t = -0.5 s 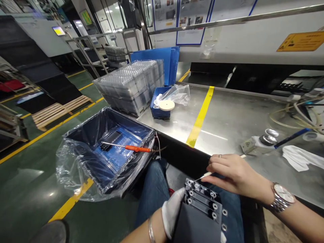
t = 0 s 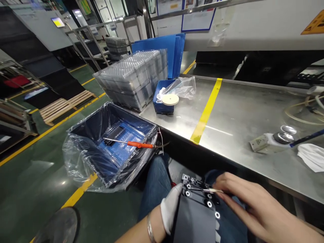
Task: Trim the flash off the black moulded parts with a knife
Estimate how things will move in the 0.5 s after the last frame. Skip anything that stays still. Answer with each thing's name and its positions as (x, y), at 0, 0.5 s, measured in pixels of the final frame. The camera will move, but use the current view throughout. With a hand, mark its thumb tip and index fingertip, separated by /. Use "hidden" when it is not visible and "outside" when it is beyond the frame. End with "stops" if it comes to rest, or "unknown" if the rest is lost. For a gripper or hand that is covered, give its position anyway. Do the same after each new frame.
small trimming knife with pale handle: (213, 191) (205, 200)
right hand: (220, 191)/(219, 194) (217, 206)/(207, 202)

